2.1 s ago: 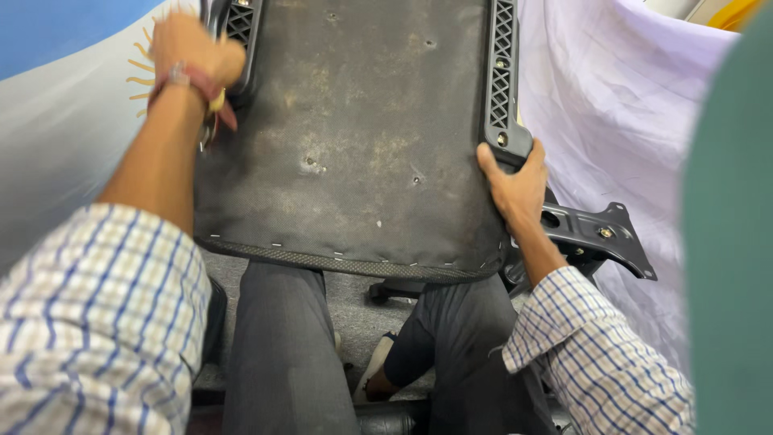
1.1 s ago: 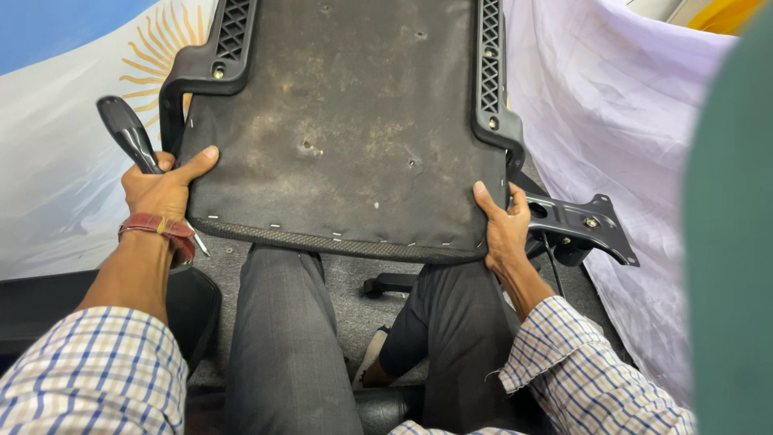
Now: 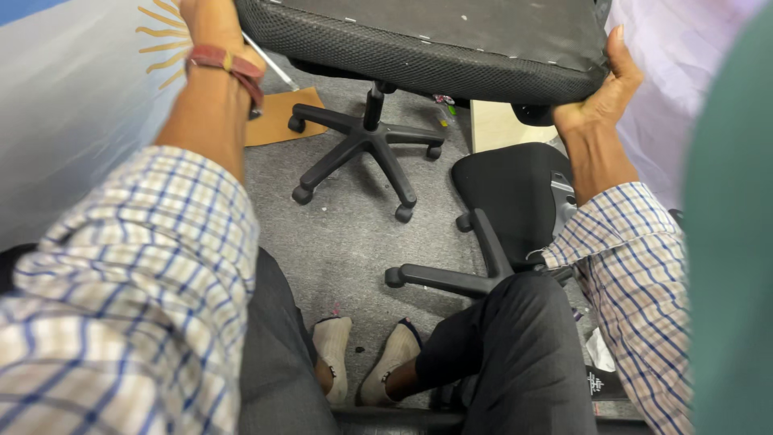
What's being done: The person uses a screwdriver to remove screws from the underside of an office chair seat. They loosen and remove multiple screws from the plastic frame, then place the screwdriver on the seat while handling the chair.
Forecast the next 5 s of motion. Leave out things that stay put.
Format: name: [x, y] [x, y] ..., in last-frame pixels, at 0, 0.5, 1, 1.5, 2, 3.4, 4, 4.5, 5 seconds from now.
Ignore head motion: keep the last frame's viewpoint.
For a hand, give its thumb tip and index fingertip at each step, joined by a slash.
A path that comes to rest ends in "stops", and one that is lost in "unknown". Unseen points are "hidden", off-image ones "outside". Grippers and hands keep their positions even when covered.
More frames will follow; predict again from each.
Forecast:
black chair seat with armrests: [423, 42] [405, 63] [407, 80] [399, 99] [391, 102] [410, 15] [363, 9] [387, 4] [404, 19]
black-handled screwdriver: [251, 46] [218, 63] [316, 107] hidden hidden [342, 135] [313, 154] [250, 150] [290, 112]
black wheeled office chair: [372, 115] [372, 115] [372, 115] [386, 140] [387, 136] [397, 121] [364, 136] [342, 147] [326, 239]
left hand: outside [208, 26]/[230, 58] [315, 81]/[323, 126] [349, 82]/[347, 121] [361, 84]/[359, 119] [381, 118]/[375, 146] [352, 134]/[357, 168] [251, 104]/[282, 132] outside
right hand: [615, 37]/[591, 28] [571, 61]/[521, 47] [502, 74]/[478, 70] [497, 86]/[474, 75] [493, 88]/[470, 76] [600, 24]/[546, 24] [609, 46]/[548, 42] [677, 31]/[574, 36] [618, 42]/[553, 50]

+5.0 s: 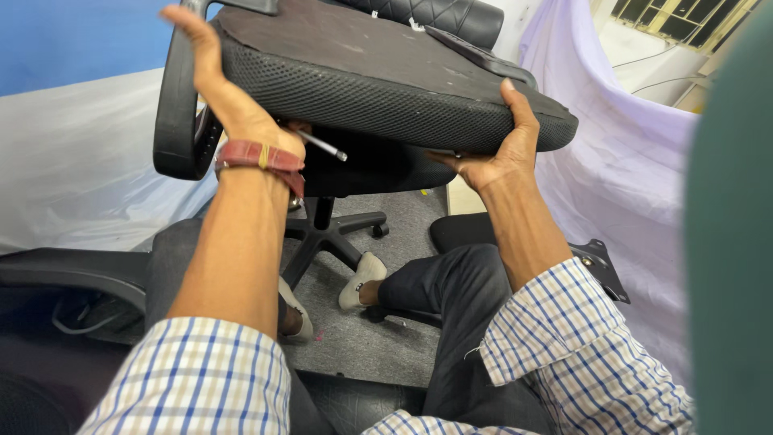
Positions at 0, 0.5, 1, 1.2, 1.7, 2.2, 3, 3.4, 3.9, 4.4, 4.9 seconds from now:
black chair seat with armrests: [380, 75] [380, 68] [377, 54] [357, 82] [350, 113] [350, 120] [356, 106] [350, 109] [368, 118] [369, 119] [359, 125]
black-handled screwdriver: [302, 135] [309, 147] [316, 157] [319, 161] hidden hidden [238, 209] [217, 199] [281, 220] [268, 215] [211, 214]
left hand: [184, 45]/[222, 32] [246, 23]/[256, 15] [228, 45]/[252, 33] [235, 99]/[254, 92] [244, 161]/[254, 154] [244, 164]/[247, 163] [253, 165]/[262, 189] [239, 164]/[247, 170] [308, 186]/[298, 200] [305, 189]/[297, 198] [241, 175]/[248, 180]
right hand: [513, 86]/[483, 100] [517, 79]/[492, 78] [490, 68]/[472, 62] [464, 120]/[450, 114] [444, 174]/[430, 175] [440, 186]/[422, 194] [421, 186]/[403, 200] [407, 190]/[398, 209] [444, 193]/[468, 210] [459, 190]/[450, 206] [451, 208]/[438, 220]

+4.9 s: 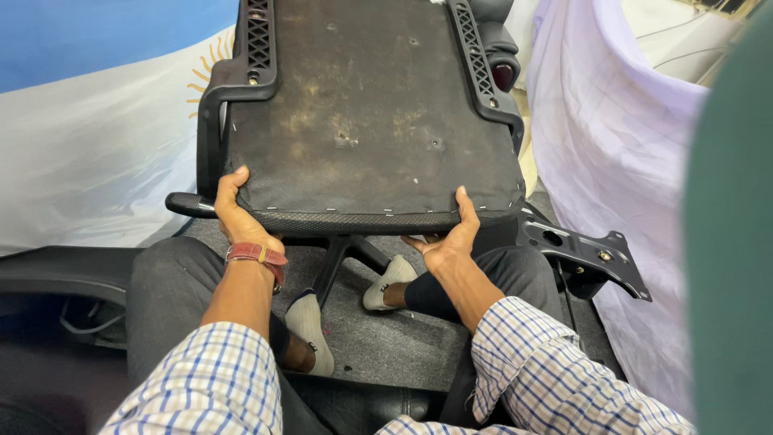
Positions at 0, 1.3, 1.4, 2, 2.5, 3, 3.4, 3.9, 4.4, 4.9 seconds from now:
black chair seat with armrests: [362, 109] [355, 99] [358, 99] [347, 100] [352, 96] [352, 90] [349, 94] [378, 115] [365, 116] [383, 104]
black-handled screwdriver: [215, 209] [180, 180] [179, 174] [222, 116] [221, 122] [223, 132] [217, 139] [237, 147] [348, 119] [389, 148]
left hand: [242, 168]/[250, 172] [220, 142]/[189, 173] [223, 141]/[184, 169] [241, 146]/[207, 128] [241, 149]/[202, 133] [242, 160]/[190, 142] [246, 165]/[190, 152] [252, 171]/[230, 170] [329, 145]/[317, 125] [366, 159]/[368, 144]
right hand: [461, 192]/[448, 204] [415, 188]/[402, 201] [416, 189]/[403, 201] [414, 187]/[397, 201] [411, 187]/[397, 195] [413, 187]/[401, 194] [415, 190]/[403, 197] [448, 212]/[442, 224] [444, 213]/[439, 229] [474, 167]/[494, 167]

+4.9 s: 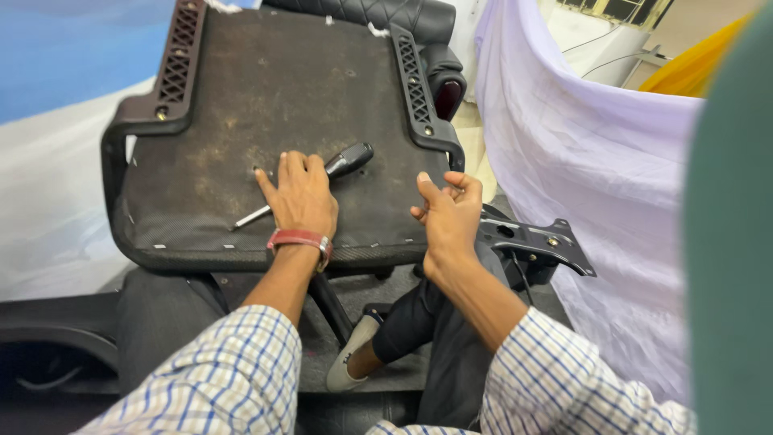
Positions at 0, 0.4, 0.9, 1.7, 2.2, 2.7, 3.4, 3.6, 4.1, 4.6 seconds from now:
left hand: [317, 184]/[318, 169] [310, 188]/[311, 173] [313, 193]/[315, 178] stops
right hand: [423, 183]/[444, 180] [391, 173]/[407, 172] [389, 177]/[400, 178] [391, 185]/[401, 186] [389, 186]/[400, 188] [393, 184]/[403, 188] [391, 183]/[401, 186] [391, 183]/[401, 187] [393, 184]/[404, 189] [384, 185]/[390, 188]

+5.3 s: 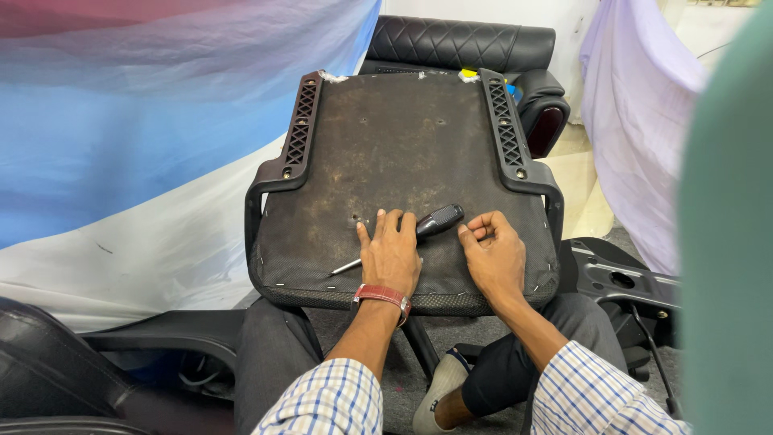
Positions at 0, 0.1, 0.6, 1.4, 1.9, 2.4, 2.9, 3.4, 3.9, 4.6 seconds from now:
black-handled screwdriver: [413, 233] [413, 233] [413, 233] [413, 233] [413, 233] [413, 233] [413, 233] [413, 233] [413, 233] [484, 169]
left hand: [407, 247]/[410, 222] [406, 246]/[409, 222] [406, 247]/[409, 221] [408, 246]/[411, 219] [406, 245]/[408, 221] [405, 247]/[408, 223] [407, 244]/[410, 223] [403, 240]/[408, 223] [407, 238]/[412, 218] [480, 182]/[485, 159]
right hand: [461, 229]/[471, 231] [461, 229]/[471, 231] [461, 230]/[470, 233] [461, 233]/[470, 236] [460, 236]/[469, 239] [461, 236]/[470, 239] [464, 235]/[474, 238] [462, 234]/[471, 237] [462, 227]/[473, 227] [498, 166]/[522, 147]

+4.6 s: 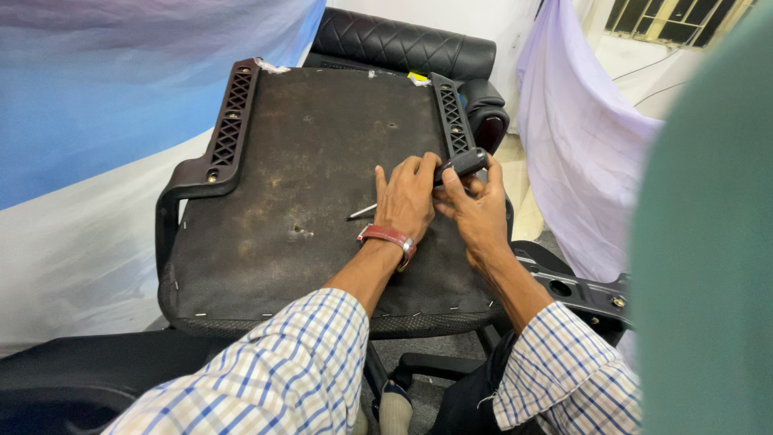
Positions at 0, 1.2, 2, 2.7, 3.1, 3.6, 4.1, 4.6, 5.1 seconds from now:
black-handled screwdriver: [435, 179] [519, 133] [507, 131] [501, 124] [506, 125] [504, 127] [499, 119] stops
left hand: [428, 190]/[434, 167] [464, 196]/[468, 170] [466, 192]/[467, 170] [469, 174]/[470, 167] [466, 174]/[468, 168] [469, 174]/[469, 168] [469, 173]/[468, 167] [479, 167]/[481, 164] [476, 166]/[476, 163]
right hand: [447, 175]/[470, 155] [521, 133]/[562, 88] [502, 130]/[545, 89] [489, 120]/[522, 93] [495, 115]/[524, 82] [493, 88]/[514, 94] [478, 91]/[514, 93] [486, 97]/[530, 93] [491, 98]/[525, 82]

